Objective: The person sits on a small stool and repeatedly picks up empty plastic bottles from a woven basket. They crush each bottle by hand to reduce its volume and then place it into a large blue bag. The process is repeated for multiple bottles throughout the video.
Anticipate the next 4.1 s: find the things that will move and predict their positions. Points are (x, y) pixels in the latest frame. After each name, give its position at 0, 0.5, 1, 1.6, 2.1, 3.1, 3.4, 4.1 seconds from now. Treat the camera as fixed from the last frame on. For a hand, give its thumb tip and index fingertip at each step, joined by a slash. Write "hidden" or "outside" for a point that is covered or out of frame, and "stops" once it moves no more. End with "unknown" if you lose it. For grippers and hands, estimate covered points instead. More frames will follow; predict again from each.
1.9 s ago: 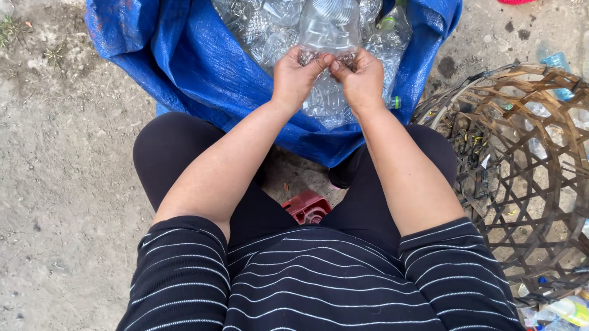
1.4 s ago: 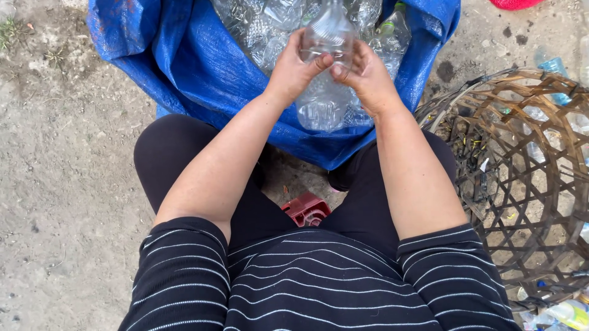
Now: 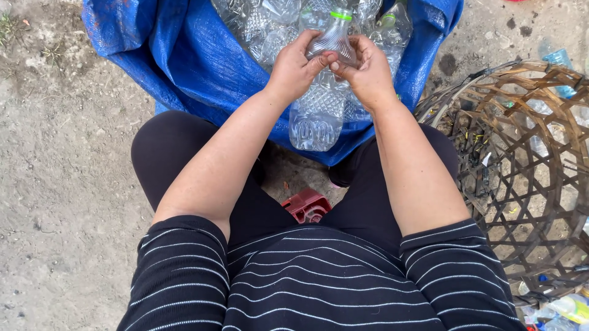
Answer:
clear plastic bottle with green neck ring: (324, 83) (329, 81) (325, 84) (332, 81) (330, 62) (345, 56) (330, 46) (308, 44)
left hand: (336, 59)/(322, 36) (330, 48)/(323, 36) (326, 51)/(323, 45) (325, 54)/(321, 38) (319, 48)/(319, 41) (336, 43)/(334, 22) (313, 30)/(310, 24) (291, 37)/(287, 25)
right hand: (332, 68)/(338, 43) (332, 64)/(340, 40) (332, 58)/(334, 49) (340, 48)/(346, 43) (404, 42)/(429, 20) (357, 52)/(363, 36) (347, 38)/(351, 36) (322, 34)/(327, 33)

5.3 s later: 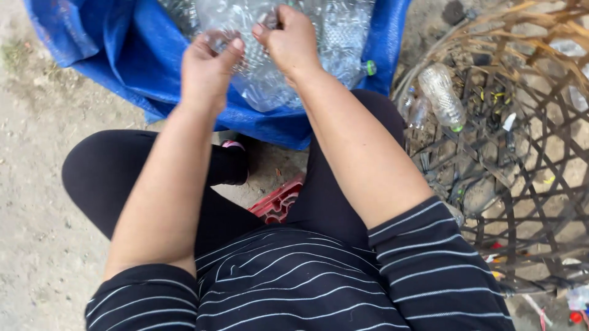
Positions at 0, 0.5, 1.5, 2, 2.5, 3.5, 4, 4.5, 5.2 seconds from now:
clear plastic bottle with green neck ring: hidden hidden (427, 203) (456, 204) (448, 171) (323, 33) (262, 38) stops
large blue tarp bag: (225, 41) (225, 41) (225, 41) (225, 41) (238, 62) (163, 100) stops
left hand: (240, 46)/(231, 35) (247, 46)/(215, 15) unknown
right hand: (257, 30)/(264, 33) (272, 44)/(275, 44) (428, 190)/(435, 176) (418, 188)/(419, 183) (435, 159)/(448, 150) outside (284, 66)/(290, 44) (274, 77)/(276, 56) (275, 71)/(278, 61)

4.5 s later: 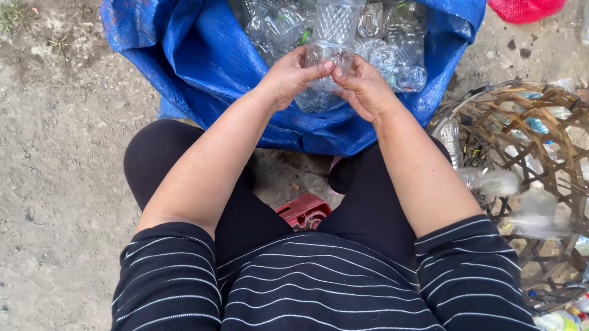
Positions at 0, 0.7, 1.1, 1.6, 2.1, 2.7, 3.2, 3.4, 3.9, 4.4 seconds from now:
clear plastic bottle with green neck ring: (335, 32) (333, 36) (341, 38) (328, 38) (339, 39) (331, 40) (336, 45) (334, 44) (334, 51) (332, 51)
left hand: (329, 67)/(327, 54) (328, 64)/(323, 58) (336, 73)/(327, 54) (330, 76)/(312, 46) (332, 74)/(316, 57) (320, 79)/(313, 61) (331, 78)/(318, 60) (329, 72)/(322, 64) (328, 69)/(325, 64) (330, 64)/(326, 47)
right hand: (336, 72)/(333, 55) (331, 68)/(333, 60) (345, 60)/(344, 58) (336, 75)/(339, 53) (338, 73)/(344, 60) (337, 69)/(339, 62) (339, 74)/(339, 59) (338, 75)/(338, 63) (338, 71)/(339, 57) (337, 67)/(338, 51)

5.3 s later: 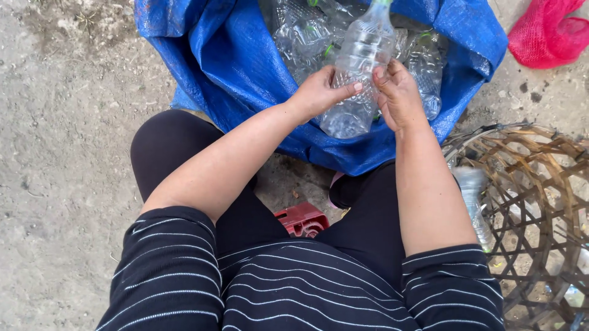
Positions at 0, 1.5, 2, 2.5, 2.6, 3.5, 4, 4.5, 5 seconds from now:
clear plastic bottle with green neck ring: (360, 70) (358, 79) (349, 83) (349, 94) (347, 90) (346, 95) (341, 98) (349, 85) (339, 87)
left hand: (360, 87)/(343, 69) (360, 70)/(352, 33) (355, 78)/(346, 46) (349, 80)/(346, 63) (343, 75)/(345, 50) (344, 84)/(334, 58) (336, 83)/(330, 73) (332, 84)/(327, 75) (330, 82)/(326, 62)
right hand: (376, 72)/(375, 55) (367, 78)/(371, 54) (364, 75)/(367, 49) (355, 75)/(361, 60) (359, 77)/(365, 56) (362, 71)/(365, 64) (357, 81)/(357, 76) (349, 94)/(355, 81) (357, 77)/(354, 79)

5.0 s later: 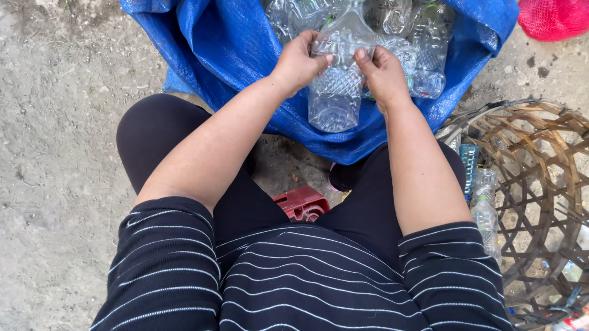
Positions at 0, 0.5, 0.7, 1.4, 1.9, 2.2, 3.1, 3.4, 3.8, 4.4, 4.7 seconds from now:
clear plastic bottle with green neck ring: (340, 66) (338, 74) (340, 78) (355, 54) (423, 21) (342, 13) (335, 26) stops
large blue tarp bag: (315, 53) (315, 53) (315, 53) (315, 53) (340, 40) (348, 43) (328, 47) (328, 45) (324, 43) (323, 43) (326, 38)
left hand: (330, 61)/(326, 39) (328, 70)/(321, 47) (336, 60)/(331, 53) (337, 56)/(312, 24) (275, 65)/(269, 69) (271, 72)/(264, 78) (274, 69)/(273, 79) (276, 68)/(273, 78) (275, 69)/(272, 79) (275, 70)/(272, 81) (279, 68)/(266, 76)
right hand: (359, 54)/(356, 56) (358, 58)/(360, 49) (361, 57)/(362, 54) (382, 51)/(386, 49) (451, 24)/(453, 30) (355, 45)/(370, 16) (359, 128)/(361, 111) (358, 130)/(357, 109) (357, 130)/(355, 109) (358, 130)/(356, 108) (357, 137)/(353, 102)

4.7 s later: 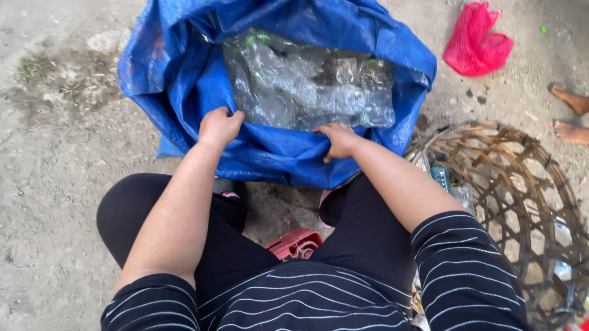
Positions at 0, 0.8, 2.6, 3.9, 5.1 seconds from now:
large blue tarp bag: (278, 85) (319, 96) (277, 37) (401, 89) (401, 89)
small clear plastic bottle: hidden hidden hidden (434, 235) (433, 212)
left hand: (242, 115)/(233, 124) (253, 57)/(253, 70) (232, 100)/(220, 107) (238, 131)/(238, 107) (255, 119)/(249, 103)
right hand: (326, 162)/(316, 132) (410, 81)/(398, 71) (381, 9)/(385, 5) (424, 225)/(424, 222) (419, 221)/(437, 211)

